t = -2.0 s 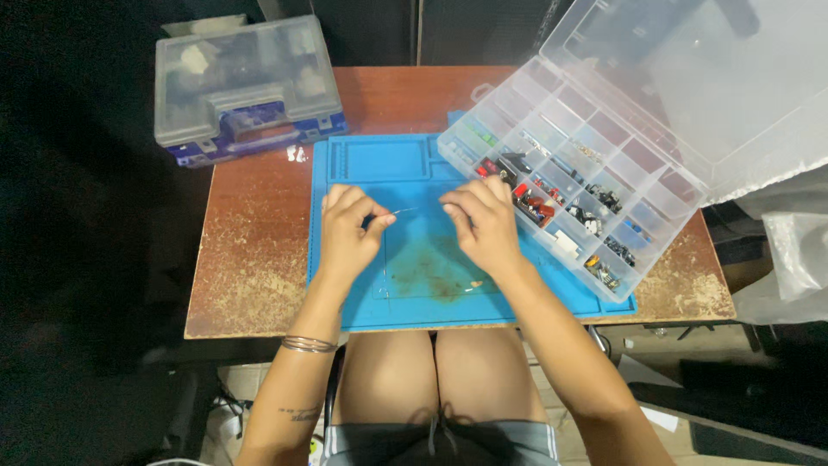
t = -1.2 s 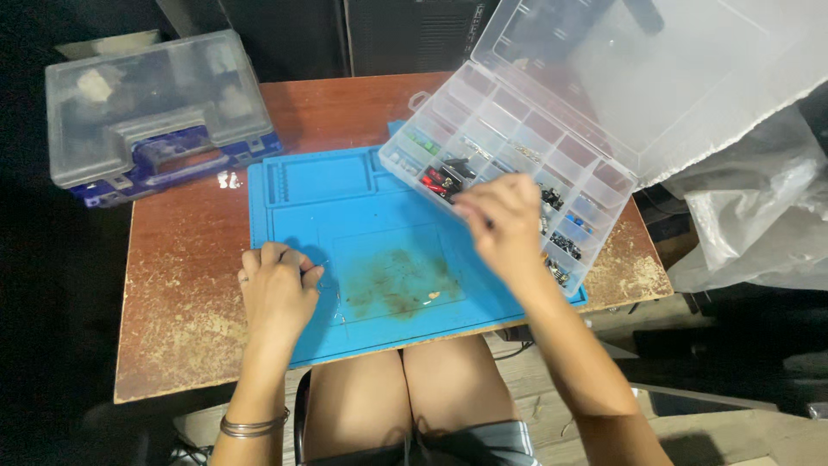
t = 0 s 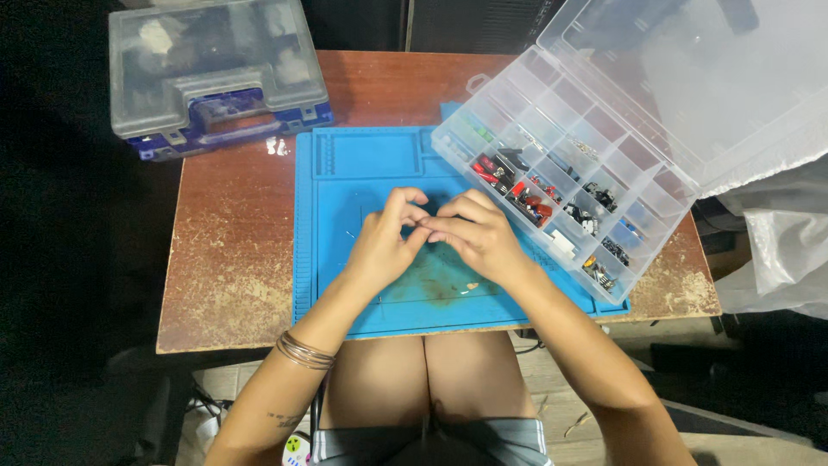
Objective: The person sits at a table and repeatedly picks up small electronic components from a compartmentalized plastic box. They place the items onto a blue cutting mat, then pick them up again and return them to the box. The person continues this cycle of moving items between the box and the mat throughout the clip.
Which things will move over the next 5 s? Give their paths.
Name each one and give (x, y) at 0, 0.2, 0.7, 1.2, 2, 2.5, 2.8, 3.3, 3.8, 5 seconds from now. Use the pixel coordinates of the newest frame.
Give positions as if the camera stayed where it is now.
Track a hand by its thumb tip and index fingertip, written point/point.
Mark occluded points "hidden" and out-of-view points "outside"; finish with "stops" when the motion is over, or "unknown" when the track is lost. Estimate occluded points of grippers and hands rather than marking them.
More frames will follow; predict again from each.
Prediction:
small wire-lead component: (426, 223) (426, 228) (435, 232) (590, 121) hidden hidden hidden hidden hidden hidden
small wire-lead component: hidden hidden hidden hidden (376, 273) (376, 273) (376, 273) (382, 280) (380, 281) (495, 237)
left hand: (426, 230)/(425, 204) (432, 234)/(426, 212) (434, 242)/(426, 231) (423, 229)/(416, 217) (379, 259)/(377, 245) (375, 269)/(371, 270) (375, 265)/(366, 268) (368, 278)/(370, 276) (375, 276)/(369, 276) (436, 243)/(417, 245)
right hand: (427, 234)/(424, 224) (430, 229)/(427, 227) (440, 229)/(441, 231) (590, 115)/(592, 119) (563, 145)/(570, 136) (497, 219)/(502, 212) (507, 240)/(512, 237) (515, 258)/(520, 255) (508, 273)/(512, 270) (505, 230)/(506, 233)

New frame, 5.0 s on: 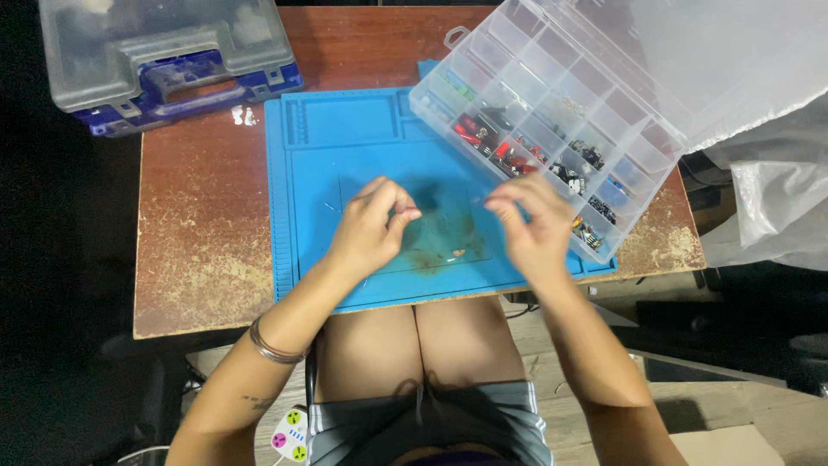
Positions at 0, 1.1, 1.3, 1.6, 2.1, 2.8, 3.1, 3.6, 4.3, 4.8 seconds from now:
small wire-lead component: (329, 207) (329, 207) (344, 208) (366, 210) (401, 213) (412, 210) (455, 189) (433, 212) hidden hidden
left hand: (420, 209)/(400, 212) (335, 189)/(337, 182) (354, 212)/(342, 201) (359, 201)/(351, 199) (414, 219)/(386, 195) (408, 206)/(382, 196) (422, 212)/(409, 185) (425, 213)/(416, 216) (360, 217)/(357, 213) (346, 241)/(337, 239)
right hand: (490, 191)/(491, 194) (558, 116)/(560, 100) (563, 116)/(562, 103) (530, 136)/(539, 118) (405, 219)/(404, 208) (433, 206)/(434, 209) (459, 185)/(466, 186) (446, 202)/(452, 202) (604, 94)/(599, 94) (593, 113)/(590, 98)

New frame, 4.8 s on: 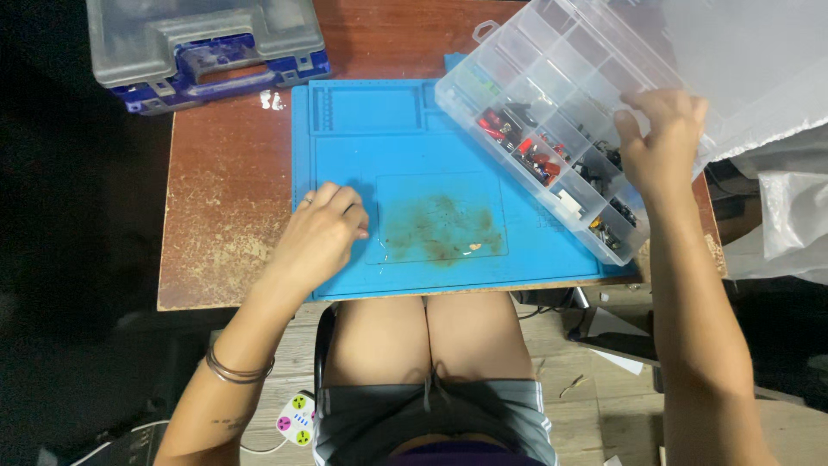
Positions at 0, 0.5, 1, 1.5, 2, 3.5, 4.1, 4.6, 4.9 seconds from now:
small wire-lead component: (371, 236) (446, 209) (463, 221) (471, 225) hidden hidden hidden hidden hidden
small wire-lead component: (386, 258) (386, 258) (386, 258) (386, 258) (386, 258) hidden (456, 298) (619, 177) hidden
left hand: (364, 230)/(356, 227) (432, 205)/(423, 197) (460, 225)/(435, 221) (459, 233)/(442, 227) (392, 247)/(397, 232) (422, 260)/(418, 261) (452, 293)/(422, 309) (474, 232)/(456, 231) (505, 184)/(517, 163)
right hand: (620, 113)/(618, 99) (448, 218)/(454, 187) (464, 213)/(463, 217) (474, 217)/(472, 222) (632, 86)/(634, 92) (443, 277)/(447, 247) (460, 293)/(463, 295) (608, 175)/(622, 179) (605, 98)/(614, 87)

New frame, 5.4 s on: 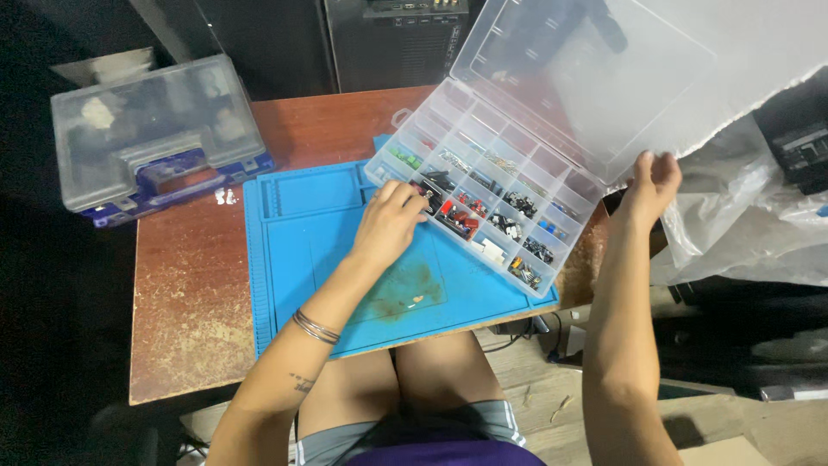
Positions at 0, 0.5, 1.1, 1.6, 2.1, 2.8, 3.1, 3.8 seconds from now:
clear plastic compartment box: (486, 185) (452, 206) (371, 259) (373, 256) (377, 255) (374, 247) stops
left hand: (424, 215)/(423, 207) (401, 273)/(396, 273) (364, 352)/(360, 345) (416, 271)/(393, 226) (401, 285)/(394, 230) (246, 256)/(229, 225) (130, 298)/(119, 220) (264, 293)/(307, 231)
right hand: (647, 153)/(660, 154) (625, 117)/(605, 126) (471, 114)/(457, 122) (470, 137)/(461, 125) (476, 141)/(474, 129) (513, 140)/(512, 129) (630, 264)/(643, 169) (538, 268)/(463, 214)

